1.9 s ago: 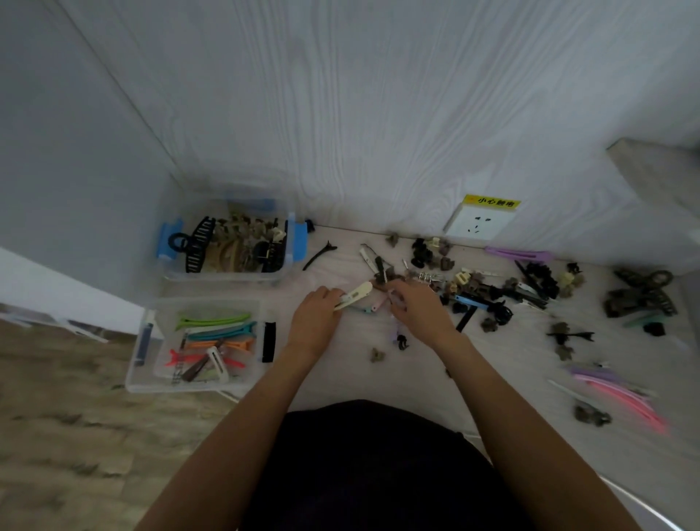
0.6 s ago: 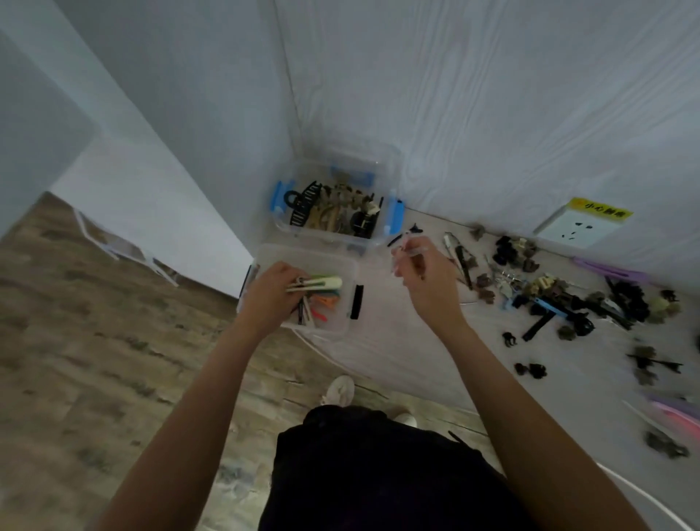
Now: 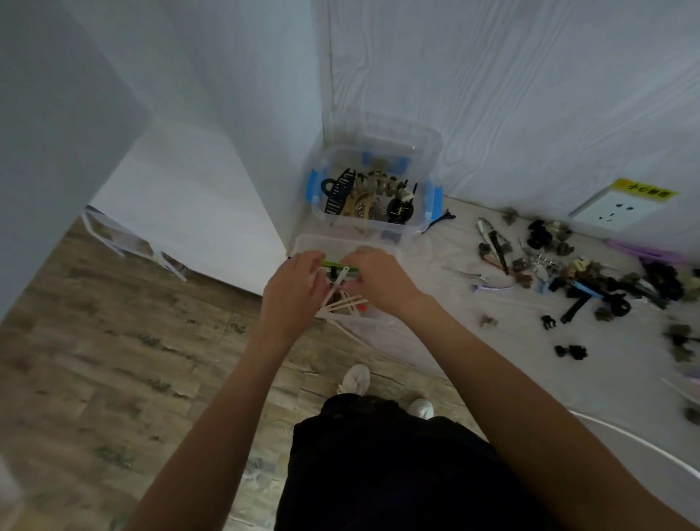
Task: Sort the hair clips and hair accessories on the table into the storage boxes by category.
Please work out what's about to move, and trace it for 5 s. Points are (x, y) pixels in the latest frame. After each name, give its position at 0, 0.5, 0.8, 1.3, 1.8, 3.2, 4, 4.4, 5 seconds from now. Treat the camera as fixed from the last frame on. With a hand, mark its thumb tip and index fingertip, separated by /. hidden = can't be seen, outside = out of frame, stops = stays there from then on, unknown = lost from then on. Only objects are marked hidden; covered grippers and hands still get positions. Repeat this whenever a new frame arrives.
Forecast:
black curved hair clip: (440, 220) (440, 220) (449, 216) (478, 239) (474, 243) (367, 249) hidden hidden hidden
lilac slim hair clip: (492, 287) (492, 287) (490, 291) (487, 276) hidden (468, 241) (336, 268) hidden hidden
black flat hair clip: (498, 250) (498, 250) (498, 250) (498, 250) (502, 245) (438, 242) (362, 294) hidden hidden
tan slim hair clip: hidden hidden (506, 265) (506, 265) (506, 265) (506, 265) (506, 265) (518, 281) (521, 284)
left hand: (322, 269)/(319, 255) (462, 260)/(478, 252) (457, 245)/(458, 215) (472, 241)/(475, 235) (470, 242)/(470, 233) (366, 254)/(366, 248) (448, 270)/(454, 258) (503, 281)/(514, 273) (519, 283)/(513, 281)
right hand: (345, 283)/(342, 268) (512, 303)/(498, 288) (502, 297)/(501, 298) (494, 290)/(492, 290) (521, 244)/(520, 248) (453, 250)/(457, 266) (464, 299)/(458, 286) (599, 370)/(608, 350) (688, 405)/(688, 403)

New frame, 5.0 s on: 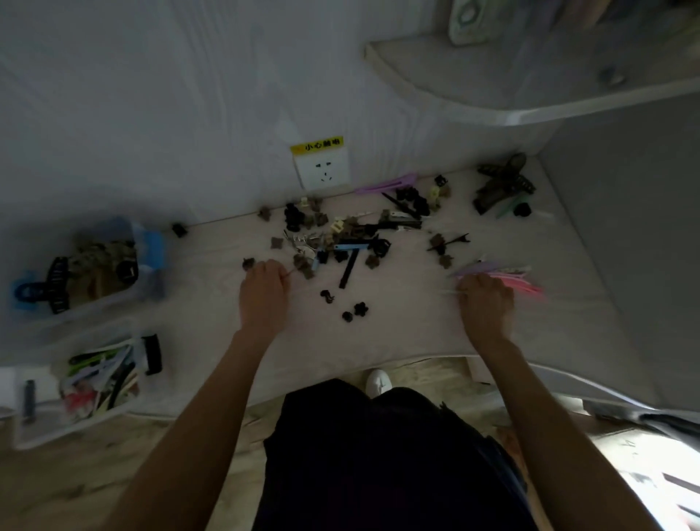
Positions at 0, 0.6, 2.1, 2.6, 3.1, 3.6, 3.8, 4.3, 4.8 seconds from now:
tan slim hair clip: (288, 274) (348, 264) (376, 260) (321, 248) hidden hidden hidden hidden hidden
light pink long hair clip: (507, 277) (457, 269) (394, 257) (343, 238) (123, 358) (117, 383) stops
coral pink long hair clip: (521, 288) (459, 276) (401, 279) (388, 261) (181, 305) (110, 359) (104, 362) (100, 367) (100, 367)
left hand: (283, 276)/(280, 275) (350, 271)/(341, 255) (379, 263)/(377, 252) (326, 253)/(326, 250) (75, 383)/(86, 367) (15, 408)/(38, 407) (56, 386)/(65, 374) (304, 273)/(308, 251) (307, 257)/(312, 233)
right hand: (467, 301)/(467, 298) (481, 280)/(478, 276) (426, 285)/(429, 271) (407, 276)/(412, 270) (181, 333)/(186, 328) (99, 351)/(115, 337) (95, 363)/(88, 349) (405, 285)/(398, 272) (438, 247)/(435, 242)

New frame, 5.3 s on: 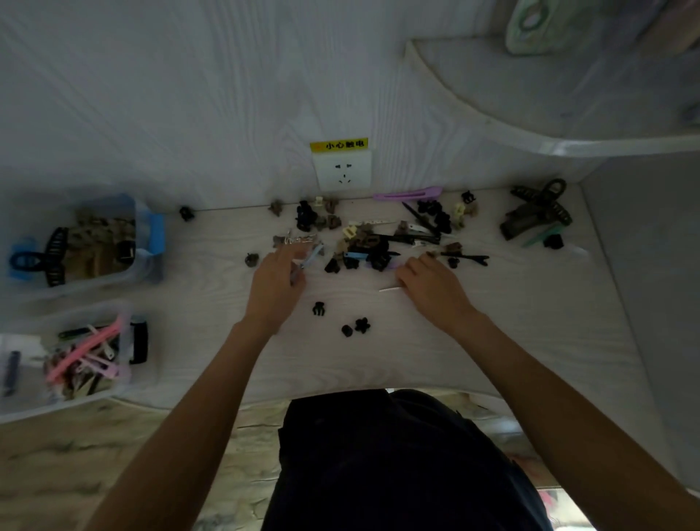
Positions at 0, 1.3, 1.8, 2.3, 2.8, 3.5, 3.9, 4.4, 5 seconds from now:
light blue hair clip: (355, 255) (371, 258) (366, 263) (368, 255) (307, 241) (76, 362) (70, 363) (62, 365) (62, 365)
white thin curved hair clip: (392, 288) (471, 241) (471, 250) (430, 261) (429, 261) (94, 329) hidden hidden hidden
black fork-tailed hair clip: (466, 257) (459, 257) (462, 250) (419, 265) (418, 261) (82, 334) hidden hidden hidden
black pointed hair clip: (420, 218) (420, 218) (420, 218) (420, 218) (420, 218) hidden hidden hidden (406, 212)
left hand: (298, 271)/(303, 251) (361, 259)/(360, 244) (349, 259)/(345, 248) (349, 254)/(348, 244) (295, 256)/(302, 261) (73, 377)/(66, 351) outside/(21, 360) (234, 280)/(240, 261) (370, 236)/(371, 214)
right hand: (409, 292)/(406, 286) (480, 253)/(478, 244) (479, 260)/(481, 251) (437, 271)/(435, 256) (429, 275)/(426, 281) (91, 334)/(93, 331) (64, 367)/(63, 342) (318, 295)/(314, 279) (400, 245)/(406, 219)

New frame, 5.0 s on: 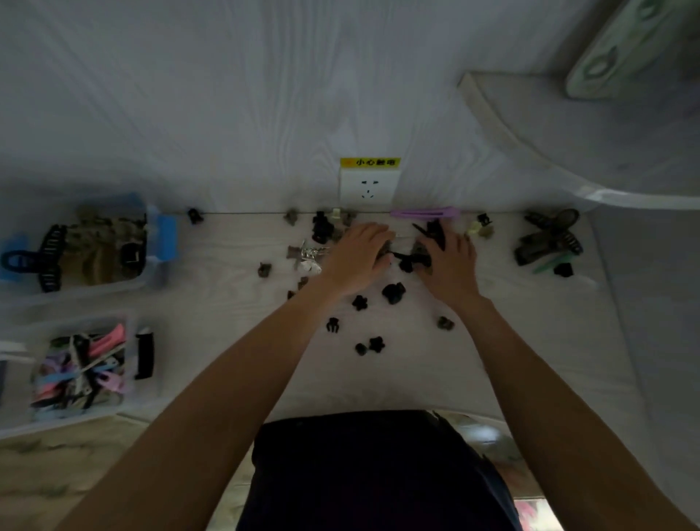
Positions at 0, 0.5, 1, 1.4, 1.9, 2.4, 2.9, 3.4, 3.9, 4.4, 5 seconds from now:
purple long hair clip: (425, 214) (425, 214) (425, 214) (425, 214) (425, 214) (399, 244) (339, 289) (166, 338) (56, 355) (78, 336) (78, 336)
black pointed hair clip: (424, 231) (419, 246) (419, 244) (423, 253) (395, 245) (321, 239) (238, 279) (32, 377) hidden hidden hidden
black slim hair clip: (408, 257) (417, 276) (433, 261) (447, 283) (445, 233) (416, 239) (345, 284) (119, 333) (3, 367) (11, 365) hidden
left hand: (388, 254)/(390, 230) (358, 254)/(359, 247) (384, 235)/(384, 231) (406, 247)/(399, 238) (374, 245)/(370, 246) (299, 245)/(303, 241) (211, 294)/(226, 275) (24, 388)/(45, 364) (9, 405)/(9, 388) (59, 390)/(66, 369) (412, 377)/(402, 327)
right hand: (416, 263)/(422, 237) (433, 286)/(432, 260) (433, 267)/(436, 268) (451, 287)/(457, 276) (450, 240)/(454, 235) (418, 239)/(425, 242) (336, 285)/(343, 307) (138, 334)/(146, 349) (44, 370)/(49, 340) (87, 379)/(101, 350) (479, 400)/(499, 356)

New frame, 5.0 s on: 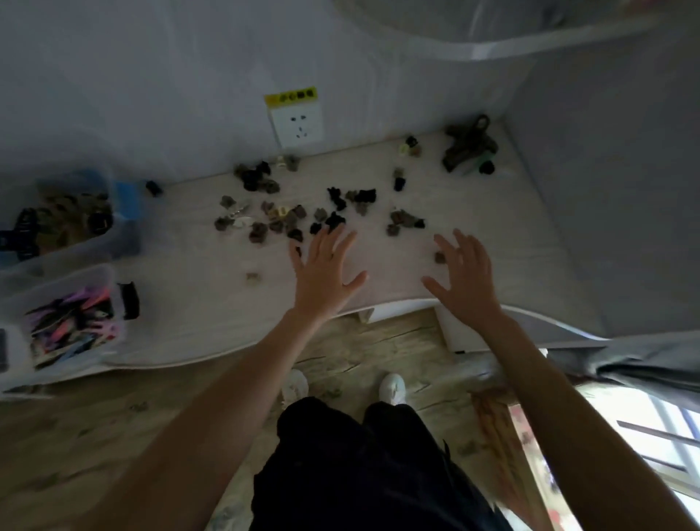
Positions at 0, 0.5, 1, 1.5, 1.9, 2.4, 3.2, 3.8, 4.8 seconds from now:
mint green hair clip: (476, 164) (476, 164) (476, 164) (476, 164) (476, 164) (351, 216) (296, 211) (245, 206) hidden
ivory narrow hair clip: hidden hidden hidden hidden hidden (345, 233) (358, 221) (286, 218) (75, 328)
large looped brown claw clip: (474, 134) (474, 134) (470, 128) (354, 165) (347, 170) stops
large rectangular brown claw clip: (458, 154) (458, 154) (456, 155) (338, 201) (331, 196) stops
small brown claw clip cluster: (442, 258) (413, 238) (377, 229) stops
left hand: (367, 271)/(351, 232) (413, 257)/(380, 211) (417, 228)/(401, 190) (361, 239)/(320, 203) (350, 235)/(340, 209) (324, 224)/(324, 221) (320, 210)/(323, 216) (222, 205)/(217, 194) (3, 339)/(5, 313)
right hand: (425, 273)/(439, 241) (409, 208)/(402, 191) (466, 141)/(478, 121) (348, 190)/(345, 172) (391, 231)/(395, 199) (363, 245)/(351, 246) (367, 219)/(360, 216) (278, 200)/(273, 201) (122, 325)/(110, 330)

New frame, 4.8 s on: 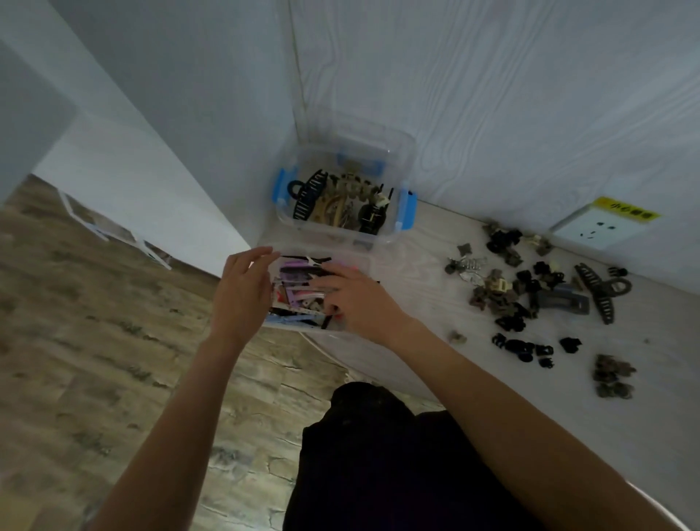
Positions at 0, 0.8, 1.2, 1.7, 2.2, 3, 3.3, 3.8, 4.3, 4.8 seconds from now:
ivory narrow hair clip: (306, 293) (326, 267) (326, 267) (326, 267) (326, 267) hidden hidden hidden hidden hidden
large looped brown claw clip: (602, 290) (602, 290) (602, 290) (602, 290) (602, 290) (606, 295) (605, 260) (363, 177) (316, 202) (330, 198)
large rectangular brown claw clip: (563, 301) (563, 301) (563, 301) (563, 301) (565, 311) (566, 327) (587, 303) (419, 201) (377, 180) (363, 224)
small black claw clip: hidden hidden (410, 197) (481, 235) hidden hidden hidden hidden hidden hidden
left hand: (262, 273)/(273, 253) (431, 257)/(444, 235) (450, 235)/(444, 212) (461, 247)/(459, 216) (493, 307)/(494, 266) (591, 293)/(608, 274) (596, 269)/(599, 236) (363, 198)/(354, 153) (328, 213)/(336, 184) (323, 201)/(331, 184)
right hand: (341, 314)/(334, 315) (470, 289)/(461, 279) (513, 284)/(507, 272) (515, 282)/(513, 269) (524, 303)/(526, 272) (590, 347)/(611, 319) (606, 321)/(630, 301) (428, 214)/(448, 182) (381, 189)/(386, 159) (370, 217)/(362, 211)

